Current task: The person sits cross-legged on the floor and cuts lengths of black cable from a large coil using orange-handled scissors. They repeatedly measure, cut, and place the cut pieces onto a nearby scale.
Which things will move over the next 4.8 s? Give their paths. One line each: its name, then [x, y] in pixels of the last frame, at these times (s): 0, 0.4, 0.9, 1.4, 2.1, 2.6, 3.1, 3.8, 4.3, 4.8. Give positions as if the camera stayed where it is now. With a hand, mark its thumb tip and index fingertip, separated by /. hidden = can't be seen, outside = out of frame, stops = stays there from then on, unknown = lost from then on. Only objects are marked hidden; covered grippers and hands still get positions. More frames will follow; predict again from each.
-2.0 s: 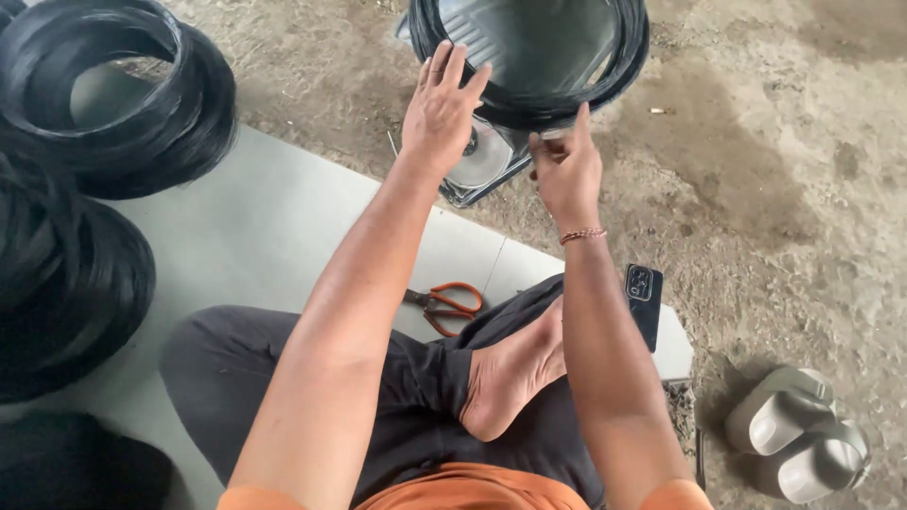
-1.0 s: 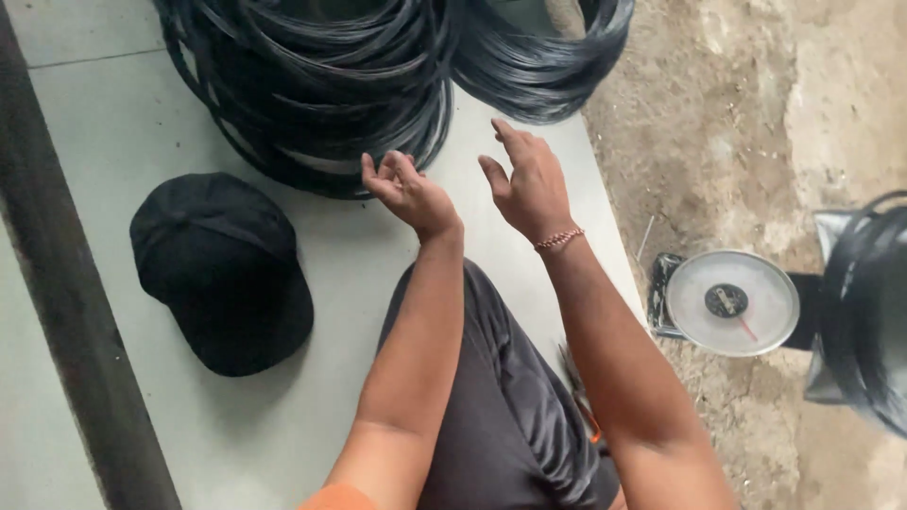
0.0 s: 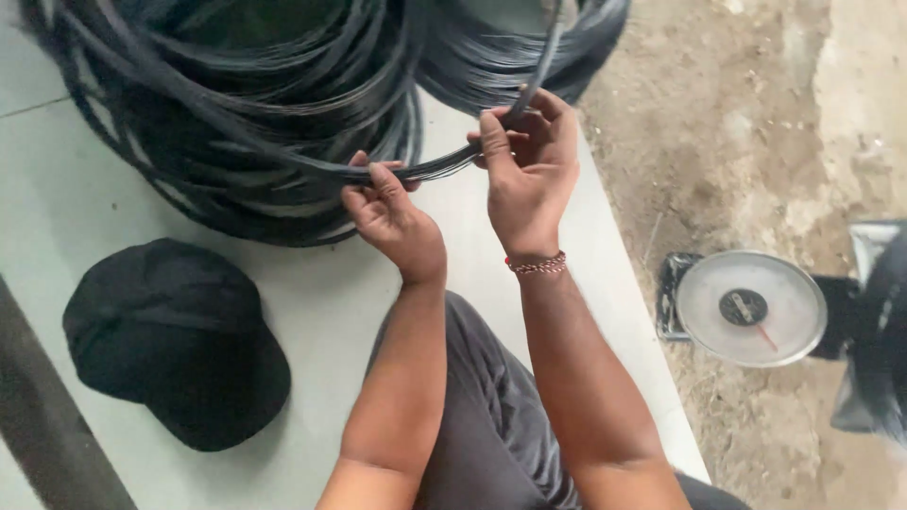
black wire coil: [333, 35] outside outside outside outside outside hidden hidden hidden hidden
black wire coil: hidden hidden hidden hidden hidden hidden [245, 19] outside [24, 52] outside
left hand: [379, 178]/[370, 160] [836, 313]/[815, 303] outside/[866, 347] [770, 429]/[726, 406] [682, 357]/[648, 334] [442, 248]/[426, 234] [262, 131]/[232, 136] [240, 152]/[197, 126] [146, 198]/[202, 196] outside/[65, 274]
right hand: [491, 120]/[519, 105] outside outside [822, 493]/[819, 483] [740, 458]/[725, 447] [566, 313]/[572, 278] [382, 134]/[400, 112] [386, 39]/[414, 23] [374, 75]/[389, 85] outside

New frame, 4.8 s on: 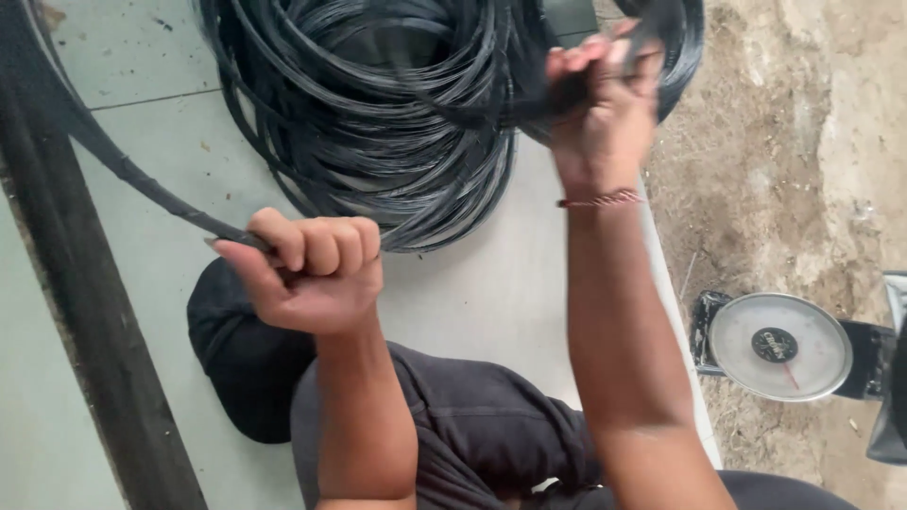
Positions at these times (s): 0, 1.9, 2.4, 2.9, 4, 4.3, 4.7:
black wire coil: [120, 135] [548, 237] [551, 249] [559, 239] [596, 255] [887, 326] outside
left hand: [229, 240]/[299, 260] [507, 206]/[496, 221] [503, 211]/[496, 220] [516, 213]/[502, 221] [529, 222]/[518, 245] [798, 290]/[772, 298] outside
right hand: [619, 41]/[623, 26] [460, 49]/[457, 45] [672, 116]/[670, 118] [529, 326]/[535, 319] [688, 314]/[706, 293] outside outside

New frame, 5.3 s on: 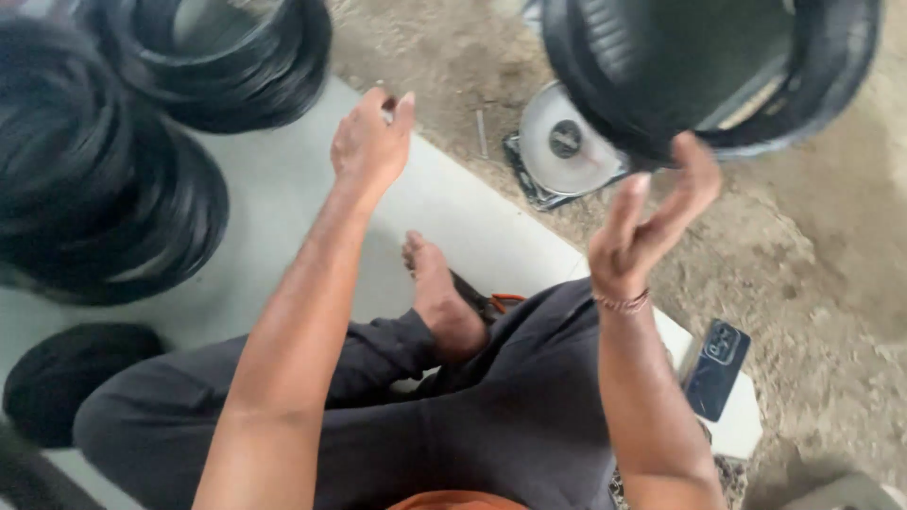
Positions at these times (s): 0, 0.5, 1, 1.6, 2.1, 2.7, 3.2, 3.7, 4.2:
thin black wire coil: hidden hidden [58, 155] [4, 96] [298, 168] [292, 153] [288, 147] [285, 148] [294, 129]
left hand: [404, 101]/[392, 117] [133, 215]/[135, 212] [63, 213]/[70, 209] [34, 253]/[66, 232] [170, 166]/[213, 188] [178, 182]/[216, 211] [181, 187]/[227, 205] [182, 188]/[229, 206] [208, 183]/[223, 194]
right hand: [641, 183]/[676, 149] [303, 227]/[305, 187] [113, 115]/[147, 124] [45, 26]/[48, 28] [412, 144]/[413, 145] [416, 138]/[403, 139] [425, 161]/[396, 178] [421, 162]/[392, 176] [408, 159]/[413, 148]

